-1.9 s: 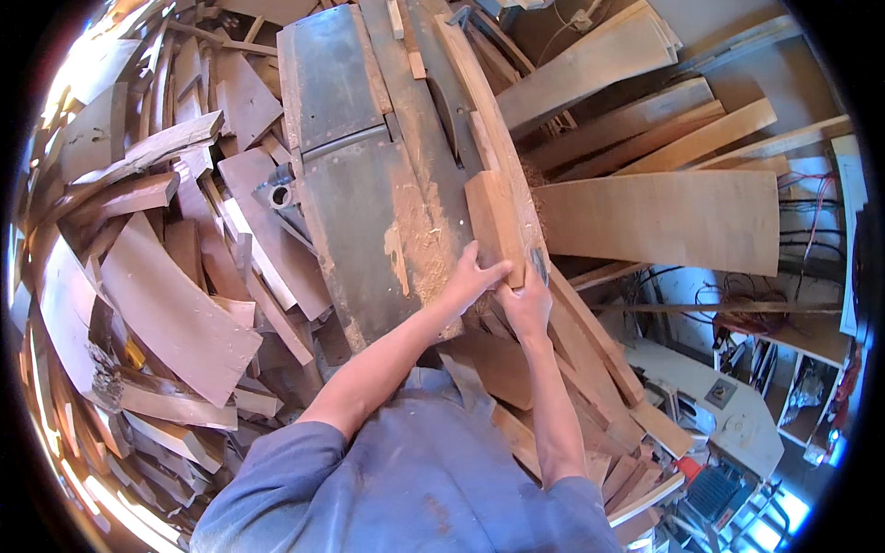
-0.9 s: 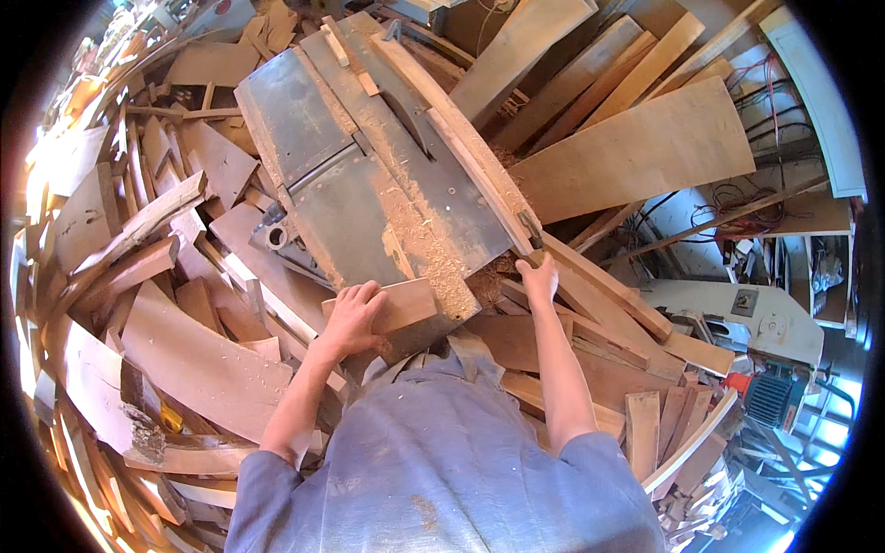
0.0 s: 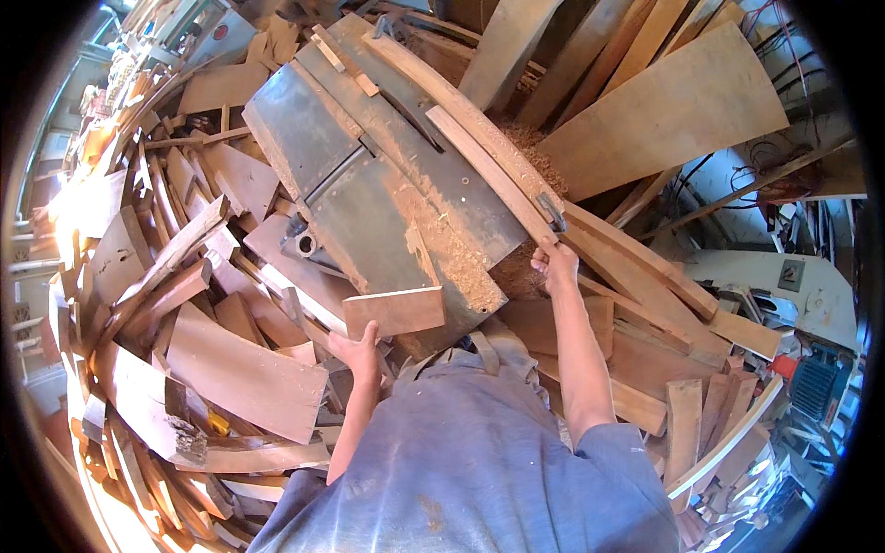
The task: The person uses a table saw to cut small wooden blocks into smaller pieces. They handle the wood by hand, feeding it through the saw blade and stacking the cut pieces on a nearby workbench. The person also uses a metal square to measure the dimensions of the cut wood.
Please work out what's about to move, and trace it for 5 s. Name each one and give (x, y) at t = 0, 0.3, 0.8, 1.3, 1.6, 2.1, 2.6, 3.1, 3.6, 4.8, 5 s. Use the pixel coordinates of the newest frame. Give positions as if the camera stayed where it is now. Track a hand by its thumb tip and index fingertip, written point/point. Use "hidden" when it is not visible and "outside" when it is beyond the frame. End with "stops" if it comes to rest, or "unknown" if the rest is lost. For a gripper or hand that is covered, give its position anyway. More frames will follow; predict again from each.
long pinkish wooden strip: (494, 173) (490, 169) (490, 170) (486, 172) (488, 167) (509, 185) (571, 271) (557, 323) (559, 338) (716, 467) (731, 457)
left hand: (372, 323)/(343, 322) (369, 322)/(370, 321) (357, 323)/(365, 322) (361, 325)/(365, 322) (369, 324)/(371, 320) (376, 320)/(371, 316) (372, 307)/(343, 296) (442, 262)/(433, 243) (453, 269)/(447, 264) (395, 322)/(404, 292) (393, 323)/(402, 292)
right hand: (543, 237)/(541, 243) (539, 231)/(534, 238) (537, 238)/(534, 248) (500, 296)/(503, 294) (536, 237)/(538, 239) (564, 247)/(559, 252) (618, 339)/(613, 338) (599, 394)/(593, 388) (589, 412)/(584, 405) (687, 497)/(681, 499) (707, 479)/(712, 487)

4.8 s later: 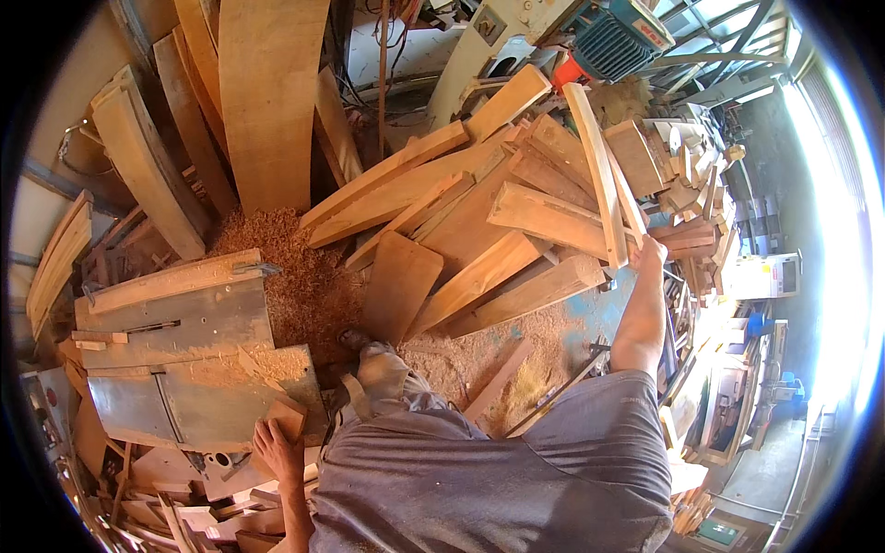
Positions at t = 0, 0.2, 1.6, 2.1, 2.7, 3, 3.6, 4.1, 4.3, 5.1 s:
wide rectangular wooden block: (282, 429) (281, 430) (273, 439) (276, 443) (265, 444) stops
long pinkish wooden strip: (625, 194) (616, 177) hidden hidden hidden hidden hidden hidden hidden hidden
long pale wooden strip: hidden hidden (605, 189) (439, 192) (241, 285) (229, 282) (259, 281) (240, 281) (220, 281) (201, 298)
thin flat wooden slat: (100, 336) (100, 336) (100, 336) (100, 336) (100, 336) (100, 336) (97, 342) (95, 362) (80, 388) (207, 304)
left hand: (297, 440)/(271, 420) (296, 443)/(270, 422) (293, 437)/(275, 418) (298, 430)/(278, 415) (220, 448)/(212, 447) (151, 409)/(154, 415) (117, 330)/(118, 343) (109, 365)/(114, 368) (107, 390)/(110, 386) (251, 290)/(261, 281)
right hand: (645, 233)/(645, 240) (634, 208)/(648, 204) (602, 201)/(609, 190) (437, 224)/(451, 206) (303, 290)/(288, 271) (290, 286)/(278, 267) (333, 289)/(322, 266) (315, 281)/(301, 263) (291, 283)/(280, 265) (314, 292)/(312, 292)

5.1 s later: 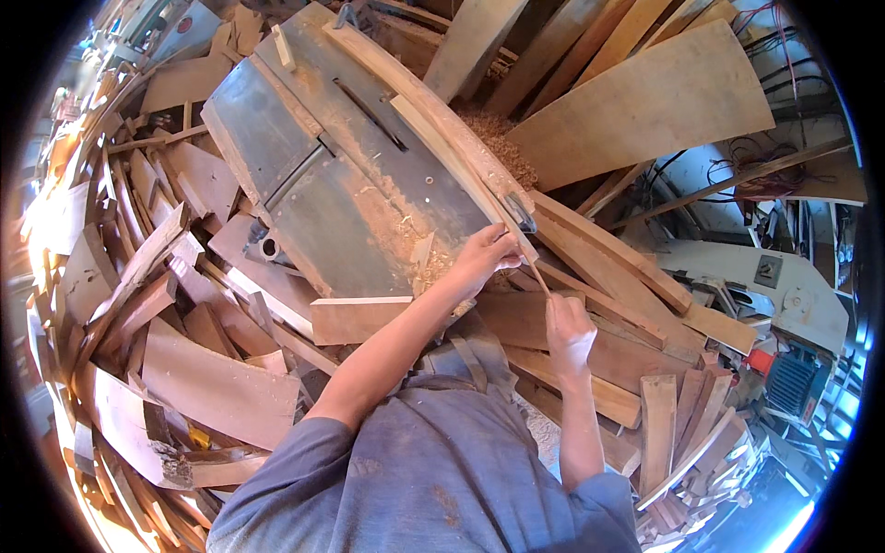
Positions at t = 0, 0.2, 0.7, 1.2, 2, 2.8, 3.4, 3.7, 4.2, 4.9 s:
thin flat wooden slat: (488, 203) (498, 200) (514, 211) (573, 175) (522, 217) (503, 212) (515, 272) (500, 269) (469, 288) (493, 198)
left hand: (514, 234)/(520, 234) (521, 234)/(522, 235) (497, 229)/(483, 208) (591, 226)/(590, 229) (526, 208)/(527, 202) (517, 215)/(513, 209) (551, 294)/(529, 283) (533, 281)/(504, 278) (520, 309)/(504, 301) (484, 235)/(469, 216)
right hand: (552, 303)/(553, 303) (573, 297)/(573, 297) (588, 301)/(587, 302) (624, 315)/(632, 298) (587, 322)/(595, 309) (578, 288)/(587, 292) (596, 312)/(617, 320) (573, 299)/(589, 309) (575, 313)/(585, 302) (535, 235)/(537, 240)

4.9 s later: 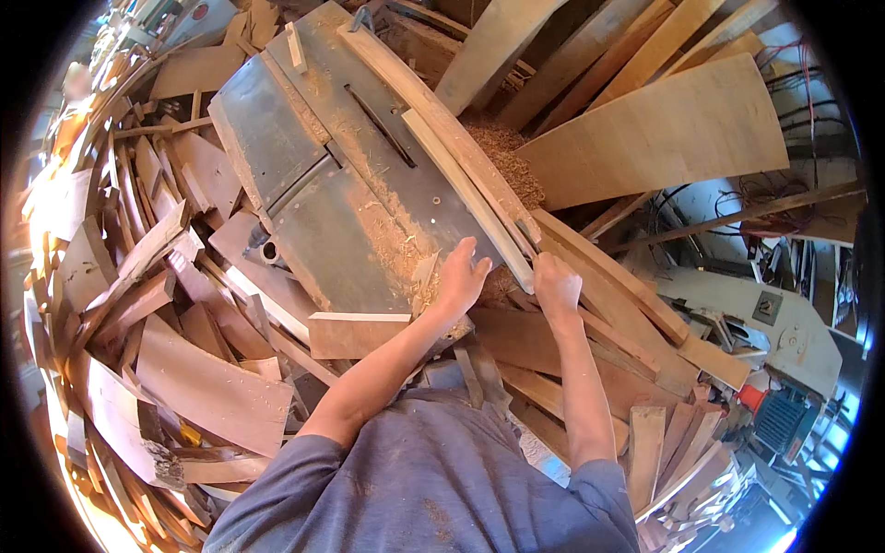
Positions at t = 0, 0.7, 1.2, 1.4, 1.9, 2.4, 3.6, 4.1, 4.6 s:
wide rectangular wooden block: (357, 336) (357, 336) (357, 336) (357, 336) (357, 336) (352, 339) (451, 221) (433, 194) (422, 180)
left hand: (488, 260)/(474, 238) (483, 219)/(460, 199) (470, 203)/(455, 187) (469, 196)/(459, 181) (449, 239)/(431, 220) (327, 342)/(320, 337) (440, 229)/(439, 239) (422, 207)/(423, 207) (416, 199)/(413, 204)
right hand: (539, 264)/(541, 269) (519, 241)/(528, 232) (525, 288)/(527, 282) (521, 284)/(524, 279) (511, 310)/(515, 305) (434, 339)/(435, 327) (479, 270)/(476, 291) (460, 248)/(462, 266) (451, 235)/(454, 253)

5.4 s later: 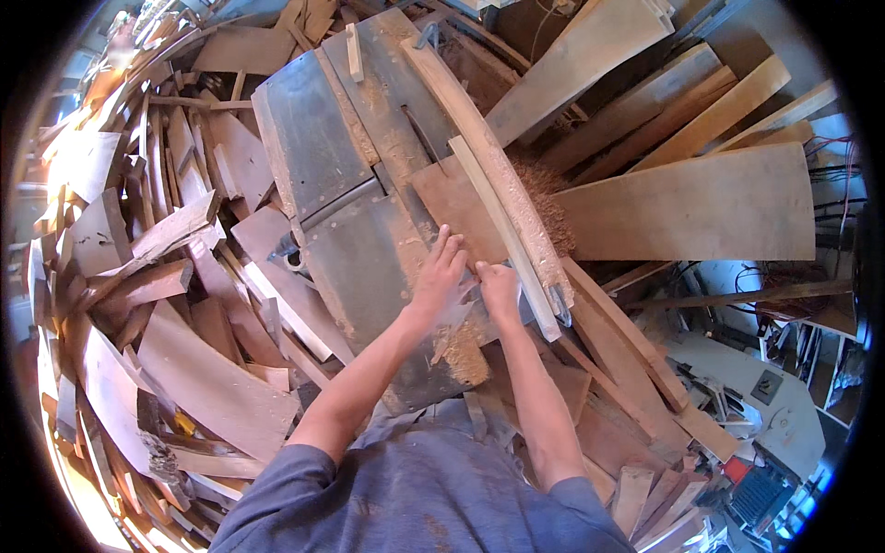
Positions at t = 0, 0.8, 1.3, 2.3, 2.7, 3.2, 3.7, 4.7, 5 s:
wide rectangular wooden block: (459, 210) (450, 201) (441, 193) (428, 171) (423, 163) (417, 154) (415, 148) (347, 79) (343, 73)
left hand: (469, 282)/(464, 258) (467, 266)/(459, 245) (464, 257)/(454, 235) (454, 238)/(445, 215) (450, 230)/(441, 207) (446, 221)/(436, 198) (443, 214)/(433, 188) (364, 127)/(361, 114) (367, 108)/(353, 104)
right hand: (479, 263)/(479, 281) (508, 249)/(508, 235) (503, 239)/(497, 222) (492, 218)/(486, 203) (488, 210)/(481, 194) (484, 200)/(477, 185) (479, 193)/(472, 177) (436, 92)/(427, 85) (416, 73)/(420, 66)

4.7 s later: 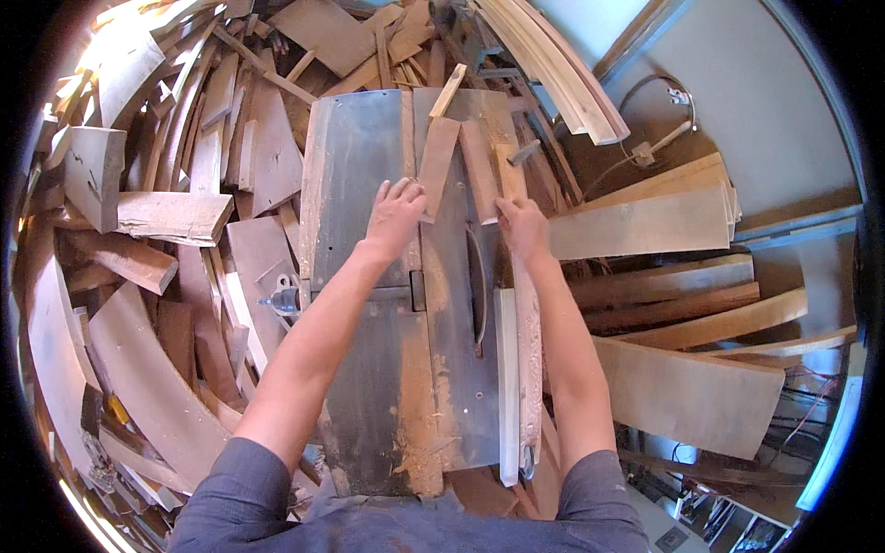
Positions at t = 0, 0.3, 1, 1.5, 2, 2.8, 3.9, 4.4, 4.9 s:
wide rectangular wooden block: (436, 169) (437, 160) (324, 329) (385, 407) (478, 432) (490, 419) (487, 420) (487, 409) (488, 400)
narrow wooden block: (478, 171) (480, 153) (544, 413) (381, 476) stops
left hand: (420, 218)/(424, 203) (433, 200)/(420, 185) (277, 332)/(336, 295) (362, 372)/(410, 383) (478, 449)/(472, 432) (484, 430)/(477, 419) (477, 423)/(475, 421) (477, 411)/(475, 405) (480, 407)/(479, 402)
right hand: (506, 218)/(501, 206) (495, 184)/(503, 178) (576, 447)/(576, 427) (407, 484)/(413, 473) (492, 476)/(474, 471) (513, 478)/(519, 472) (504, 474)/(509, 457) (503, 463)/(505, 445) (503, 455)/(505, 436)

